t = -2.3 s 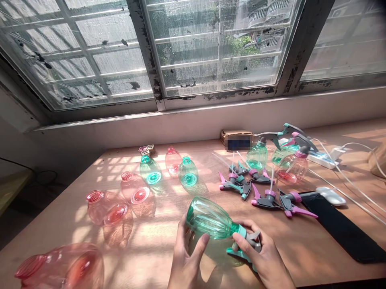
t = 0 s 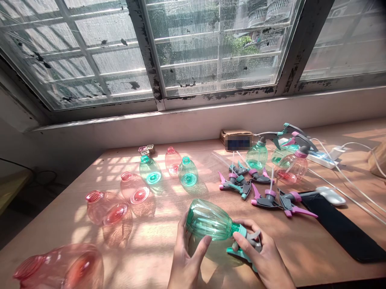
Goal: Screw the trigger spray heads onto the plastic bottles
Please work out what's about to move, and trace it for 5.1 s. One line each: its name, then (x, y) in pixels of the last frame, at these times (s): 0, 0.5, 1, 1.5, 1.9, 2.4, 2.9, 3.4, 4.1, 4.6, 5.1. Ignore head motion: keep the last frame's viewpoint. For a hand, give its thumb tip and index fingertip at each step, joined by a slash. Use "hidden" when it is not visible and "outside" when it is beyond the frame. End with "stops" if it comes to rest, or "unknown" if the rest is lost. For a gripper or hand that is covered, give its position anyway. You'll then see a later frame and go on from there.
left hand: (205, 233)/(188, 208) (205, 232)/(188, 208) (204, 233)/(188, 208) (204, 232)/(188, 208) (205, 232)/(189, 208) (205, 232)/(193, 209) (205, 232)/(191, 208) (205, 232)/(190, 207) (206, 234)/(191, 212) (205, 232)/(189, 216) (207, 233)/(191, 214)

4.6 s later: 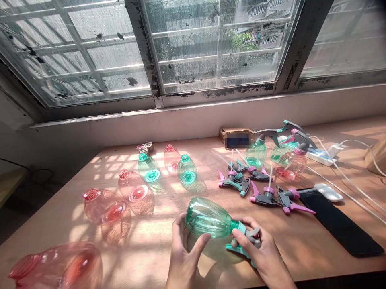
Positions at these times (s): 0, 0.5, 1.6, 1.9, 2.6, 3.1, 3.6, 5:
left hand: (203, 229)/(188, 214) (206, 230)/(190, 211) (204, 228)/(191, 214) (204, 229)/(192, 209) (208, 233)/(190, 209) (205, 230)/(189, 205) (207, 233)/(189, 207) (206, 234)/(190, 208)
right hand: (232, 226)/(232, 224) (232, 227)/(232, 228) (234, 223)/(233, 223) (234, 224)/(233, 225) (233, 228)/(231, 232) (232, 231)/(230, 234) (231, 233)/(230, 233) (234, 234)/(233, 234)

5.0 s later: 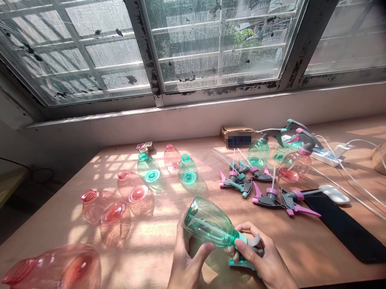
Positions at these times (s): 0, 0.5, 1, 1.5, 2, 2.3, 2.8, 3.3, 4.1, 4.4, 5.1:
green plastic bottle: (209, 222) (208, 225) (211, 223) (211, 222) (210, 224) (215, 230) (189, 270) (189, 281) (247, 141) (245, 116) (264, 137)
teal and gray spray head: (249, 250) (249, 251) (252, 248) (252, 248) (250, 250) (259, 255) (254, 276) outside (288, 141) (272, 96) (273, 114)
left hand: (207, 237)/(191, 210) (208, 245)/(186, 206) (208, 235)/(190, 208) (207, 236)/(188, 209) (200, 233)/(187, 216) (198, 248)/(190, 228) (153, 255)/(170, 236) unknown
right hand: (236, 238)/(235, 237) (235, 242)/(232, 242) (240, 233)/(236, 235) (239, 233)/(237, 234) (235, 236)/(236, 237) (257, 226)/(242, 237) unknown

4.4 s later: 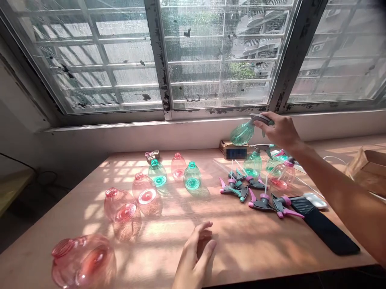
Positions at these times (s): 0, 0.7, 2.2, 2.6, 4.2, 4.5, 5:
green plastic bottle: (242, 132) (258, 151) (260, 159) stops
teal and gray spray head: (261, 120) (264, 132) (267, 143) stops
green plastic bottle: (192, 177) (192, 177) (192, 177) (189, 198) (199, 232) (193, 229) (192, 224)
right hand: (254, 121)/(259, 117) (260, 128)/(262, 131) (208, 173)/(207, 163) (187, 205)/(189, 182) (202, 245)/(206, 212) (212, 239)/(216, 211) (237, 195)/(237, 185)

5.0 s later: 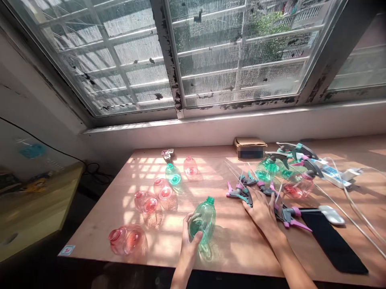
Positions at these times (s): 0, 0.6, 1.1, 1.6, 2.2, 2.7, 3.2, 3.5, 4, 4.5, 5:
green plastic bottle: (203, 220) (204, 222) (206, 224) (212, 233) (209, 227) (209, 229) (208, 229) (208, 228) (209, 226) (209, 228) (212, 224)
teal and gray spray head: (244, 195) (262, 237) (268, 236) (244, 237) (238, 233) (238, 238) (237, 239) (236, 239) (237, 237) (238, 239) (239, 240)
left hand: (198, 229)/(193, 214) (197, 224)/(197, 209) (196, 225)/(194, 206) (208, 237)/(199, 209) (209, 241)/(197, 209) (213, 245)/(199, 210) (212, 244)/(198, 210) (209, 241)/(199, 210) (208, 238)/(201, 210) (211, 238)/(203, 212) (209, 235)/(201, 211)
right hand: (245, 199)/(246, 188) (265, 241)/(253, 223) (274, 244)/(258, 224) (237, 232)/(239, 215) (229, 232)/(229, 222) (229, 233)/(230, 225) (227, 234)/(228, 229) (228, 232)/(228, 227) (229, 232)/(228, 227) (228, 234)/(228, 230) (229, 231)/(230, 226)

